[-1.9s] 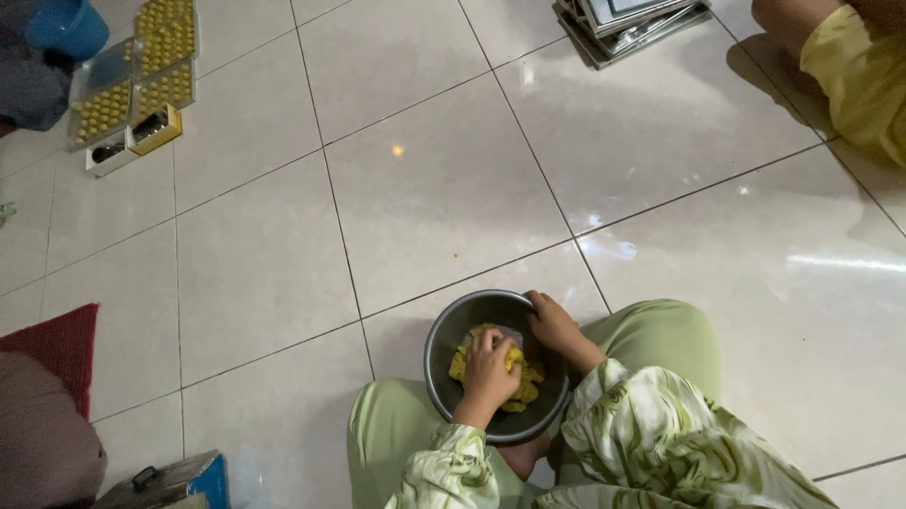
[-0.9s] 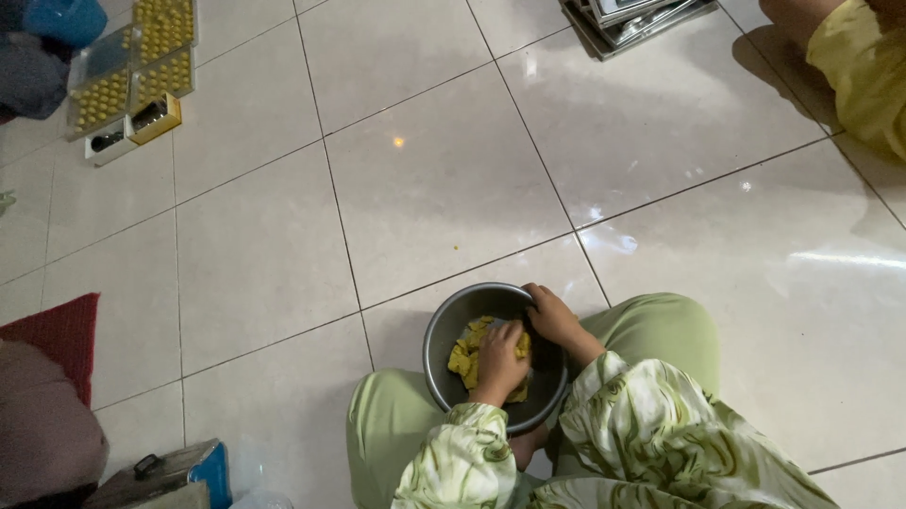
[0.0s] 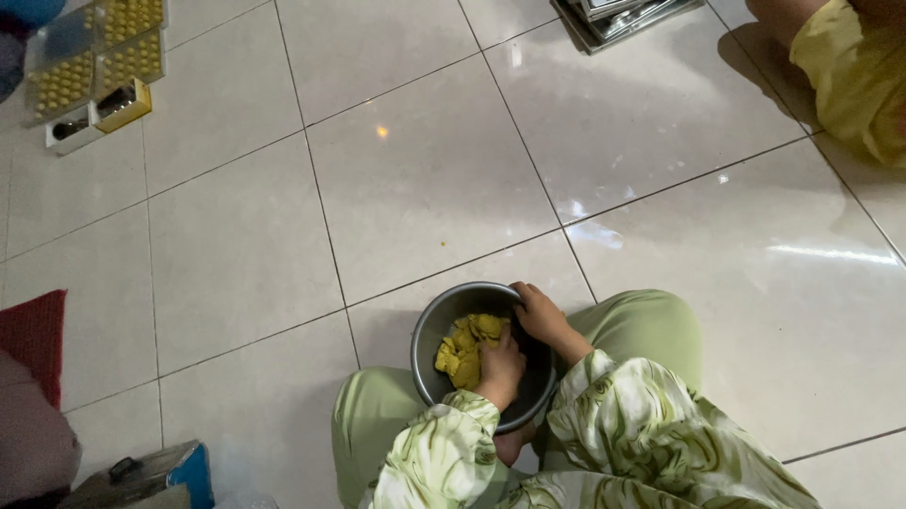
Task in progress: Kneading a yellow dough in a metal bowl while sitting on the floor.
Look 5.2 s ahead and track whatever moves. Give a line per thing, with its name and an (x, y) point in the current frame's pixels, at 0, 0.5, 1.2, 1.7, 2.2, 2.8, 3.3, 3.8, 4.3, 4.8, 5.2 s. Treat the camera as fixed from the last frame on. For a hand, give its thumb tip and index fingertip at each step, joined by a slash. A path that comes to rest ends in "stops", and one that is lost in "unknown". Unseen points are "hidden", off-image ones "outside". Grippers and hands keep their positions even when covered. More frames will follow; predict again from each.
left hand: (511, 371)/(520, 358) (508, 364)/(513, 345) (503, 381)/(520, 361) (500, 371)/(514, 352) (498, 383)/(514, 347) (524, 353)/(520, 353) (508, 361)/(504, 340) (501, 346)/(501, 315) (499, 389)/(504, 359) (518, 373)/(508, 342) (512, 355)/(505, 326)

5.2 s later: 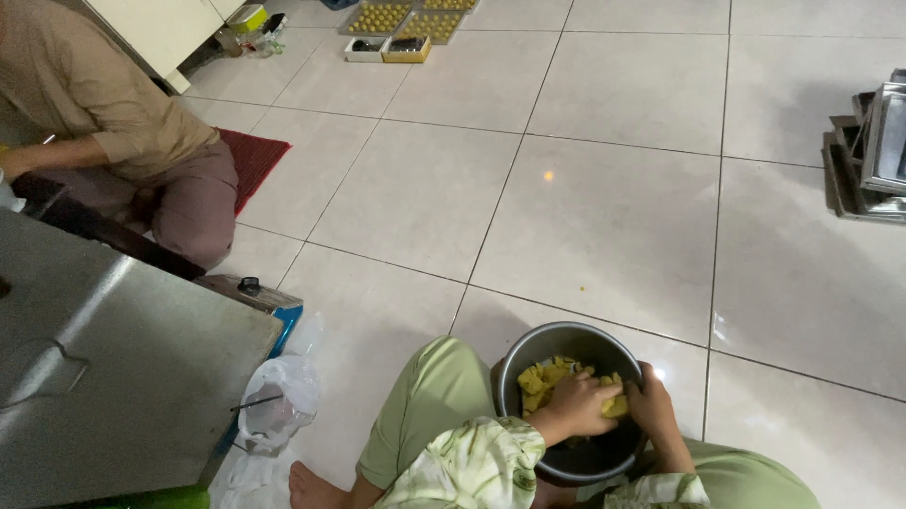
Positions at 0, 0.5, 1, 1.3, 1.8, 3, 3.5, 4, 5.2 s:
yellow dough: (568, 390) (560, 391) (572, 391) (585, 399) (576, 401) (574, 408) (577, 410) (575, 410) (580, 403)
left hand: (610, 417)/(619, 388) (614, 427)/(618, 395) (615, 421)/(623, 394) (596, 399)/(586, 366) (596, 389)/(591, 361) (565, 389)/(558, 395) (542, 344)/(559, 322) stops
right hand: (632, 388)/(635, 367) (638, 389)/(643, 365) (638, 385)/(640, 367) (638, 382)/(641, 364) (633, 383)/(637, 365) (554, 367)/(556, 361) (535, 391)/(545, 378) (570, 455)/(560, 413) (564, 449)/(550, 412)

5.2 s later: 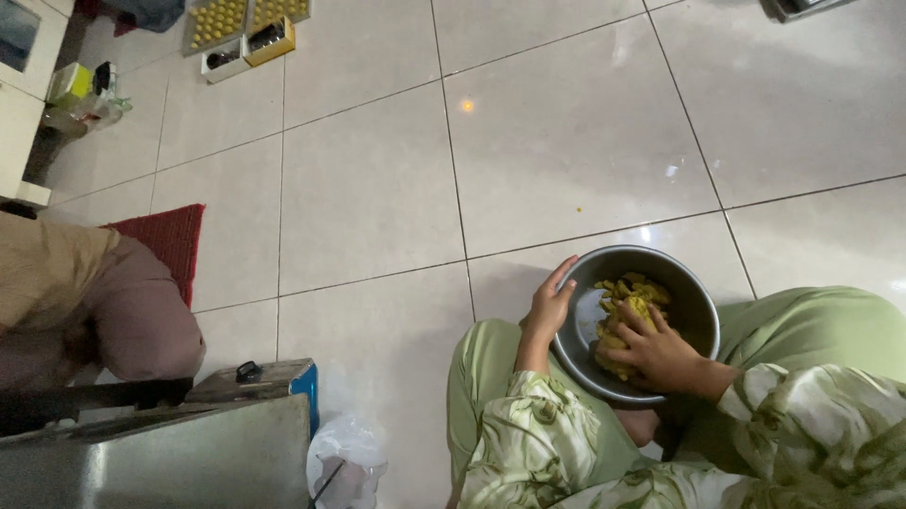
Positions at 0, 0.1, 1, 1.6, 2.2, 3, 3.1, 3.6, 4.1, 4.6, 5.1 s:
round metal mixing bowl: (634, 325) (635, 324) (640, 320) (644, 325) (643, 326) (649, 325) (648, 322) (647, 324) (640, 313) (645, 303) (633, 305)
yellow dough: (628, 325) (631, 323) (625, 318) (629, 317) (628, 329) (635, 322) (632, 321) (634, 318) (624, 314) (625, 304) (626, 304)
left hand: (573, 285)/(577, 258) (572, 284)/(576, 257) (575, 286)/(577, 260) (578, 285)/(579, 260) (580, 290)/(577, 264) (585, 289)/(583, 264) (583, 287)/(583, 261) (581, 286)/(582, 262) (575, 292)/(570, 268) (579, 285)/(573, 262) (585, 300)/(602, 290)
right hand: (635, 377)/(605, 349) (626, 372)/(599, 349) (628, 361)/(606, 334) (602, 339)/(592, 323) (609, 363)/(601, 301) (631, 356)/(609, 327) (647, 365)/(612, 334) (609, 367)/(579, 318) (624, 340)/(613, 308) (628, 327)/(606, 290) (646, 321)/(642, 282)

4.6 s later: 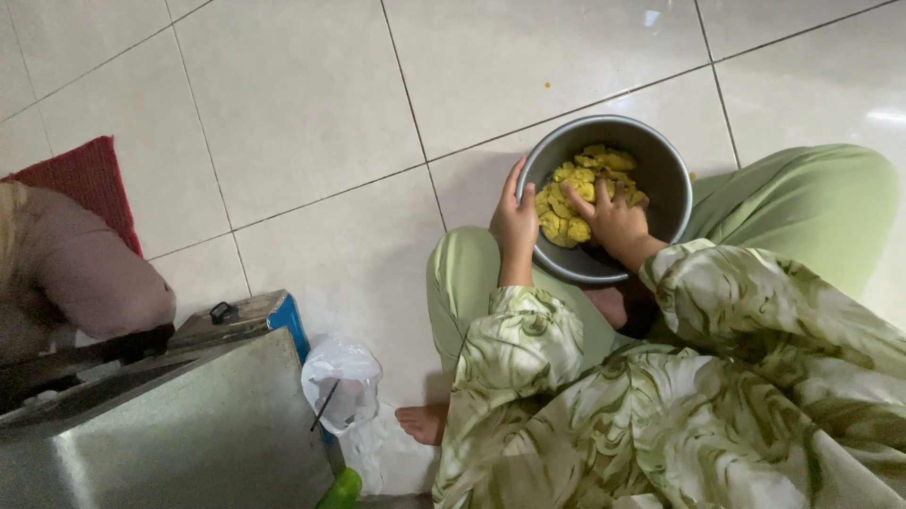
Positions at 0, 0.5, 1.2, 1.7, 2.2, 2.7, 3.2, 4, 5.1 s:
round metal mixing bowl: (604, 199) (592, 202) (577, 215) (580, 207) (581, 211) (578, 210) (583, 211) stops
yellow dough: (589, 195) (587, 198) (566, 208) (568, 202) (571, 210) (566, 210) (566, 207) (581, 205) (575, 207)
left hand: (531, 186)/(524, 159) (540, 201)/(557, 189) (611, 238)/(602, 196) (613, 227)/(598, 193) (580, 248)/(597, 200) (591, 211)/(599, 183) (597, 240)/(600, 201) (585, 219)/(587, 187) (579, 220)/(586, 194)
right hand: (593, 219)/(566, 183) (608, 215)/(605, 171) (626, 175)/(628, 169) (632, 183)/(618, 178) (618, 178)/(615, 169) (625, 184)/(613, 168) (623, 188)/(610, 178) (633, 178)/(618, 168) (634, 178)/(622, 171)

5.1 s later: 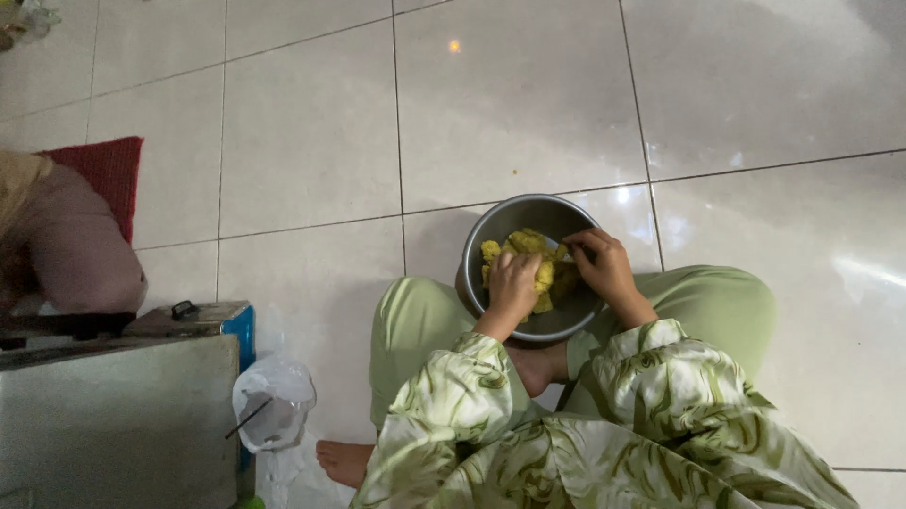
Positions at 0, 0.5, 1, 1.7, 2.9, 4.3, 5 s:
left hand: (530, 282)/(539, 260) (543, 284)/(554, 253) (546, 270)/(551, 248) (544, 270)/(538, 267) (548, 291)/(552, 256) (564, 306)/(568, 292) (546, 307)/(559, 290)
right hand: (577, 251)/(567, 243) (582, 244)/(583, 224) (581, 249)/(587, 227) (590, 251)/(594, 227) stops

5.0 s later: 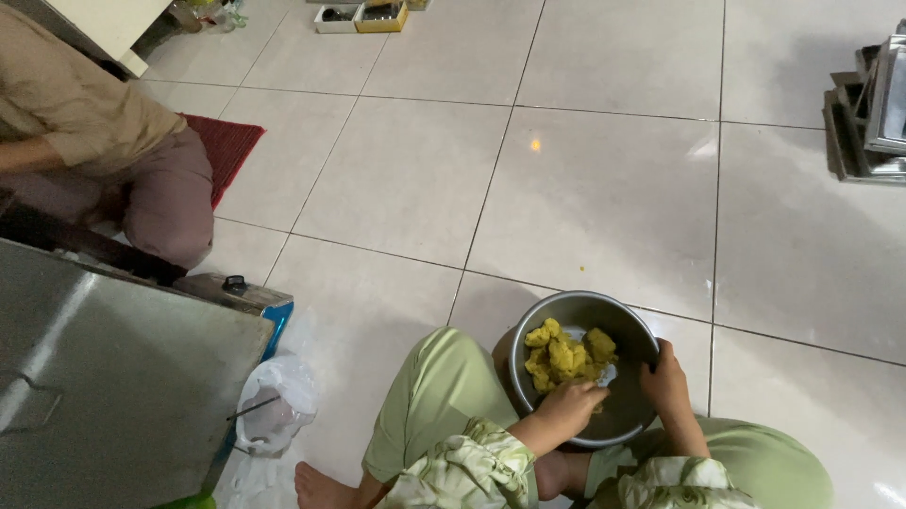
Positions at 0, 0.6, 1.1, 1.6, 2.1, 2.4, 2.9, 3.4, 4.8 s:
left hand: (588, 402)/(605, 390) (579, 403)/(589, 391) (595, 388)/(593, 386) (602, 403)/(603, 401) (613, 398)/(614, 396) (589, 382)/(601, 377) (599, 418)/(615, 389) (567, 378)/(579, 365) (533, 328)/(549, 299)
right hand: (648, 367)/(656, 341) (646, 369)/(654, 341) (648, 368)/(657, 340) (649, 367)/(659, 341) (648, 363)/(656, 339) (645, 362)/(653, 338) (653, 365)/(660, 341) (597, 365)/(592, 340) (552, 397)/(565, 335)

